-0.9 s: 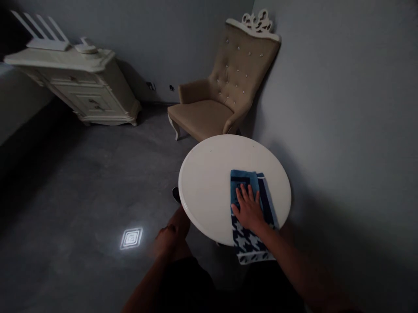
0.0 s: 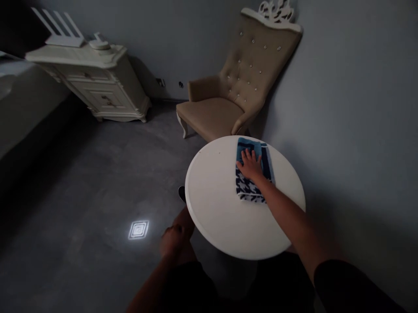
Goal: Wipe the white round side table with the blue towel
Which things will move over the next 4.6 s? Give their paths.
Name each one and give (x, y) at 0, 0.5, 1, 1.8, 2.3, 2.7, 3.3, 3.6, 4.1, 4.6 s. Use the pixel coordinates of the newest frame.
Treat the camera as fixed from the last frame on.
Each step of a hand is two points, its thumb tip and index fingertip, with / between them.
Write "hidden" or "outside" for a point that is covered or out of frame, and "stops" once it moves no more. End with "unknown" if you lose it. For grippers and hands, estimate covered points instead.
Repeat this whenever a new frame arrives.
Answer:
blue patterned towel: (253, 169) (252, 231) (248, 176) (244, 180) (242, 228) (238, 183) (237, 152) (236, 188) (235, 222) (232, 155)
right hand: (238, 160)/(243, 151) (229, 241)/(233, 217) (230, 169)/(236, 158) (228, 171)/(234, 161) (219, 233)/(225, 212) (221, 173)/(228, 162) (223, 143)/(230, 137) (219, 179)/(225, 167) (212, 213)/(217, 193) (216, 146)/(223, 139)

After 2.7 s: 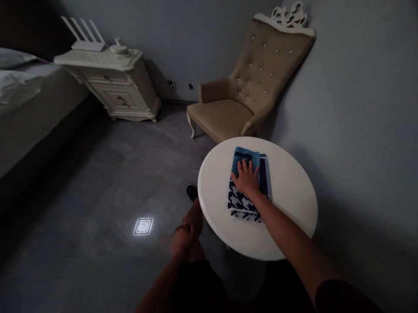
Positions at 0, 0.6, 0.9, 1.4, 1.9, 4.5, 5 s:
blue patterned towel: (249, 183) (248, 153) (247, 188) (247, 221) (242, 155) (219, 208) (218, 161)
right hand: (232, 172)/(239, 162) (234, 144)/(241, 137) (230, 178)/(236, 166) (224, 211)/(228, 192) (227, 146)/(234, 139) (198, 199)/(204, 183) (205, 150)/(209, 144)

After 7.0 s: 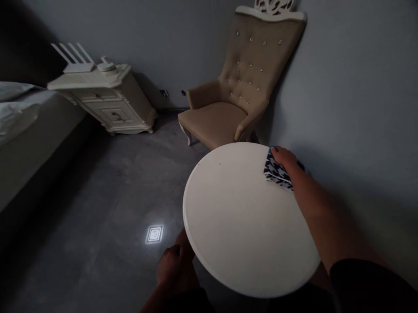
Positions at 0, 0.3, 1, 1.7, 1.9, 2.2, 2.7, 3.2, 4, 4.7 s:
blue patterned towel: (282, 169) (284, 171) (229, 163) (299, 188) (273, 174) (212, 175) (238, 174) (305, 196) (209, 196) (312, 209)
right hand: (272, 148)/(274, 150) (276, 150)/(280, 150) (214, 154)/(217, 145) (287, 168)/(292, 159) (256, 164)/(261, 155) (195, 168)/(200, 156) (221, 167)/(223, 156) (294, 180)/(296, 170) (189, 190)/(193, 175) (302, 192)/(307, 181)

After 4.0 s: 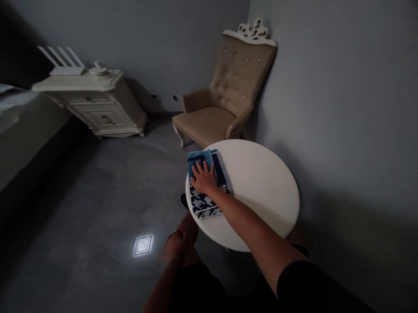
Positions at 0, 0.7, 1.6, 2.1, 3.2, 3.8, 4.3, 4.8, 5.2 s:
blue patterned towel: (208, 183) (290, 188) (221, 187) (291, 192) (232, 206) (291, 211) (209, 216) (282, 215) (280, 219)
right hand: (191, 178)/(193, 166) (281, 175)/(285, 167) (205, 183)/(206, 171) (281, 182)/(283, 172) (212, 206)/(214, 188) (273, 200)/(277, 188) (186, 227)/(187, 207) (266, 210)/(266, 196) (261, 216)/(265, 199)

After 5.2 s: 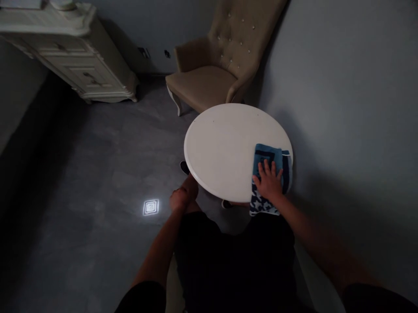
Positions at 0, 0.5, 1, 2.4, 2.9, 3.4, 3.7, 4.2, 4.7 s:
blue patterned towel: (270, 178) (209, 169) (268, 177) (274, 134) (277, 179) (270, 135) (262, 123) (271, 154) (266, 173)
right hand: (254, 175)/(259, 162) (188, 183)/(191, 166) (254, 176)/(257, 164) (261, 126)/(265, 119) (262, 182)/(264, 166) (255, 130)/(259, 121) (250, 114)/(255, 107) (256, 148)/(259, 138) (252, 166)/(254, 153)

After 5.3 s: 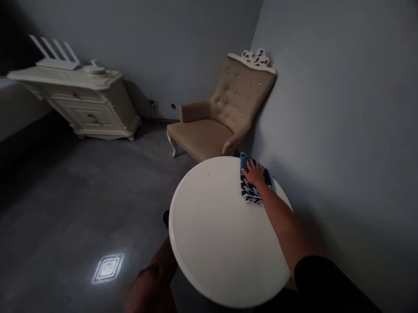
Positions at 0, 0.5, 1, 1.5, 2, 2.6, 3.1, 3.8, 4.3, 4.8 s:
blue patterned towel: (256, 178) (267, 232) (266, 264) (253, 192) (251, 185) (257, 266) (249, 196) (246, 190) (253, 270) (248, 242)
right hand: (243, 168)/(248, 161) (248, 220)/(250, 204) (247, 259)/(248, 234) (238, 185)/(242, 173) (237, 176)/(241, 167) (236, 277)/(239, 244) (233, 188)/(238, 177) (230, 183)/(235, 174) (230, 268)/(235, 238) (224, 233)/(227, 211)

